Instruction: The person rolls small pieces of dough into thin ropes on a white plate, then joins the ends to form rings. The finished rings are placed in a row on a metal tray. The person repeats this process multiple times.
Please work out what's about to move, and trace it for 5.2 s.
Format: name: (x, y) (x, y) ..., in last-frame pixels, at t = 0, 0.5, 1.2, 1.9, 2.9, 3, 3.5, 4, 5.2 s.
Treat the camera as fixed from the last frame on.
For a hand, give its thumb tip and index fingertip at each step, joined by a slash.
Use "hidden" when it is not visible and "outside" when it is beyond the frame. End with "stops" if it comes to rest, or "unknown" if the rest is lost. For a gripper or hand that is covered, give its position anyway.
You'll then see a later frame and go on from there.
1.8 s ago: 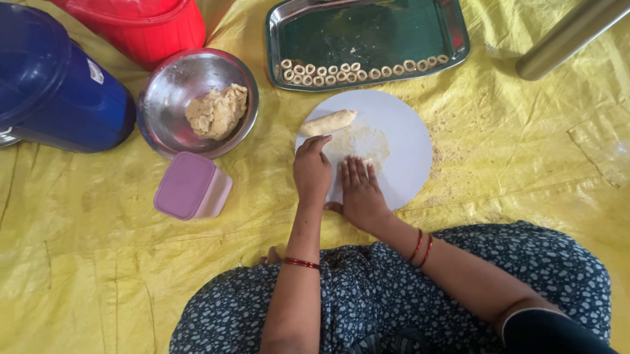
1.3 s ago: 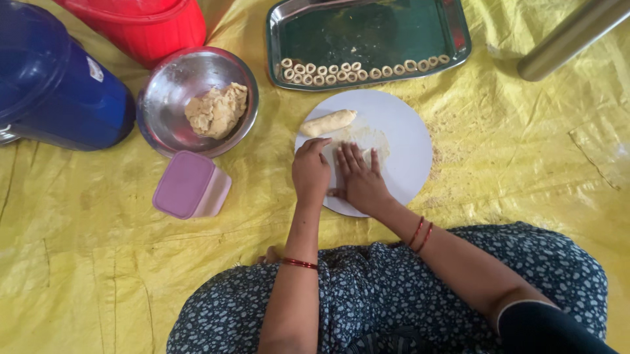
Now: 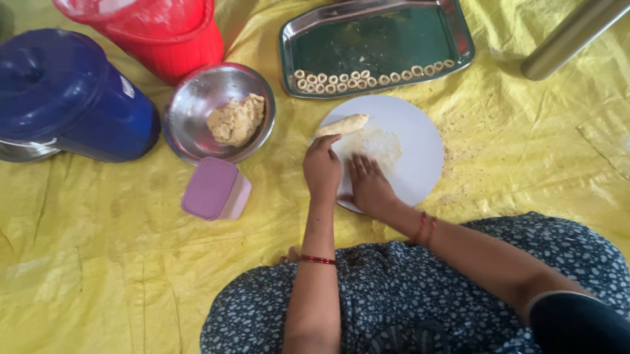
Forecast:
small thin dough piece: hidden (368, 168) (368, 160) (367, 152) (376, 156) (381, 151) (374, 158) (382, 148) (376, 147)
left hand: (329, 150)/(338, 137) (329, 150)/(338, 137) (358, 175)/(354, 148) (357, 175)/(356, 147) (352, 161)/(357, 147) (368, 162)/(375, 153) (366, 166)/(370, 164) (362, 164)/(363, 148) (350, 163)/(354, 141)
right hand: (342, 200)/(353, 160) (344, 213)/(355, 168) (359, 183)/(366, 145) (362, 189)/(377, 148) (403, 143)/(400, 132) (397, 147)/(393, 138) (392, 157)/(392, 155) (394, 149)/(391, 141) (395, 164)/(383, 144)

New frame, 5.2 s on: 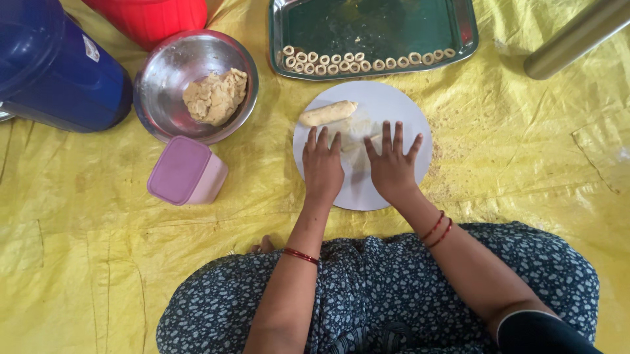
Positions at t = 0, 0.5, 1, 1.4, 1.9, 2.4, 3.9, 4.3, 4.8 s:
left hand: (331, 157)/(337, 134) (330, 159)/(337, 137) (329, 161)/(336, 139) (329, 161)/(336, 138) (330, 160)/(335, 138) (329, 160)/(334, 138) (318, 153)/(324, 136) (314, 152)/(320, 131) (315, 152)/(319, 127)
right hand: (379, 161)/(368, 139) (384, 156)/(369, 132) (386, 157)/(374, 135) (387, 156)/(375, 128) (369, 164)/(354, 141) (368, 165)/(354, 141) (332, 192)/(346, 155) (330, 195)/(345, 157) (326, 199)/(340, 157)

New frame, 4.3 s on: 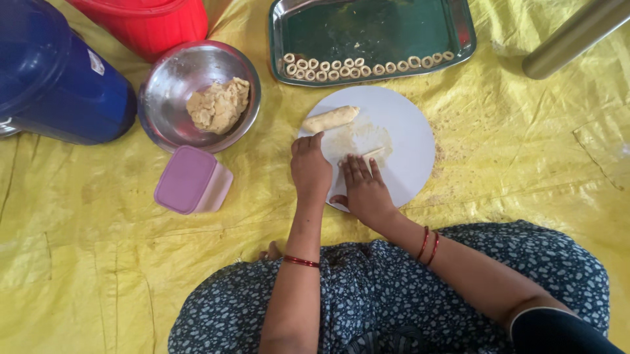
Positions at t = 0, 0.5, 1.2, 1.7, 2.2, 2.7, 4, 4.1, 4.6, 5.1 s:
left hand: (317, 156)/(321, 135) (317, 155)/(321, 130) (313, 156)/(318, 131) (312, 157)/(317, 132) (314, 157)/(319, 132) (317, 157)/(321, 132) (366, 182)/(344, 154) (371, 185)/(345, 158) stops
right hand: (333, 198)/(347, 159) (330, 202)/(342, 160) (327, 199)/(344, 157) (325, 186)/(337, 146) (323, 190)/(336, 149) (329, 195)/(343, 153) (384, 132)/(379, 122) (384, 128)/(378, 120) (395, 124)/(383, 121) (402, 122)/(386, 122)

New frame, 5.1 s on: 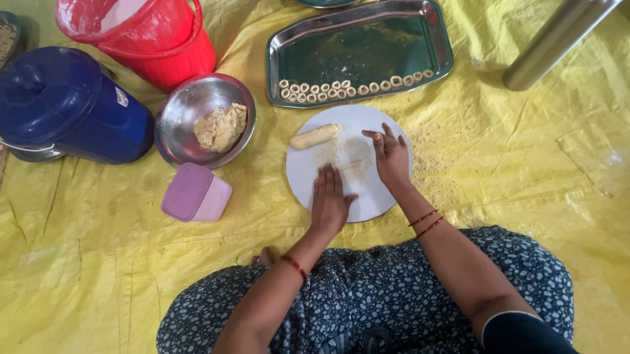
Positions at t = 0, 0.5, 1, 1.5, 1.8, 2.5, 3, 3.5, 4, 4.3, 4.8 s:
left hand: (356, 194)/(333, 167) (355, 186)/(333, 160) (357, 179)/(333, 155) (353, 183)/(330, 160) (346, 191)/(324, 165) (346, 187)/(322, 160) (344, 186)/(322, 157) (348, 188)/(326, 154) (354, 188)/(331, 154) (360, 211)/(343, 174) (331, 202)/(312, 174)
right hand: (376, 135)/(366, 135) (379, 132)/(367, 133) (379, 132)/(367, 134) (381, 132)/(369, 134) (380, 132)/(367, 135) (378, 133)/(364, 135) (376, 134)/(363, 138) (374, 136)/(361, 139) (374, 136)/(362, 139) (374, 136)/(363, 138) (346, 163)/(344, 153)

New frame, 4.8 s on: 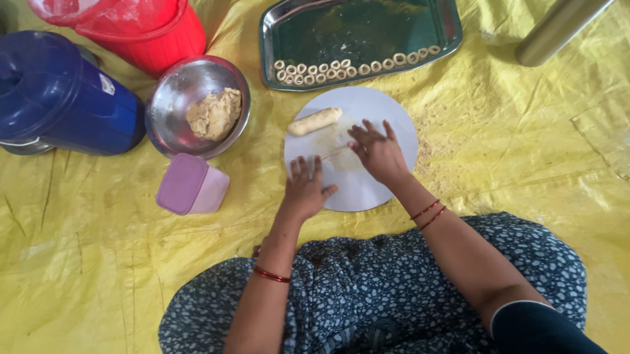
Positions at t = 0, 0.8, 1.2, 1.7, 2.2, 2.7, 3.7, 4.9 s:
left hand: (336, 186)/(315, 157) (314, 179)/(300, 163) (323, 175)/(306, 151) (333, 179)/(319, 149) (320, 173)/(313, 146) (316, 174)/(313, 147) (353, 171)/(361, 169) (324, 151)/(321, 142)
right hand: (351, 145)/(348, 134) (326, 191)/(335, 152) (326, 185)/(333, 148) (330, 184)/(337, 146) (333, 181)/(343, 142) (336, 182)/(348, 143) (359, 159)/(360, 156) (347, 153)/(342, 140)

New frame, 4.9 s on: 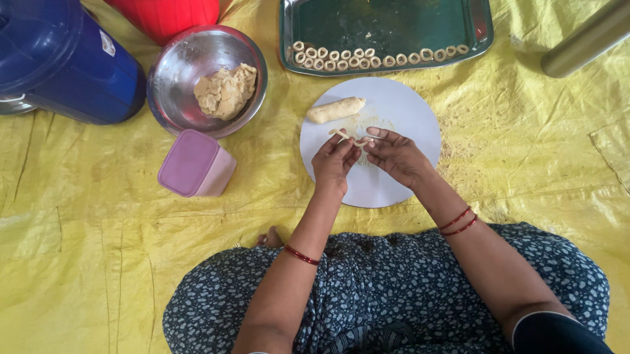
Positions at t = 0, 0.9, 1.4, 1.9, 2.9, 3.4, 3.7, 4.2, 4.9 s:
small thin dough piece: (357, 143) (363, 146) (366, 155) (368, 161) (367, 162) (368, 162) (367, 163) (367, 165) (365, 154)
left hand: (350, 141)/(345, 132) (361, 146)/(361, 136) (360, 146)/(365, 144) (364, 153)/(366, 152) (362, 153)/(363, 155) (363, 157)/(350, 146) (364, 157)/(349, 144) (365, 159)/(357, 143) (364, 148)/(360, 134)
right hand: (374, 146)/(370, 132) (373, 145)/(368, 139) (375, 152)/(373, 130) (374, 154)/(368, 133) (373, 159)/(364, 143) (375, 150)/(368, 141) (375, 158)/(361, 146) (375, 155)/(370, 149) (410, 128)/(405, 117)

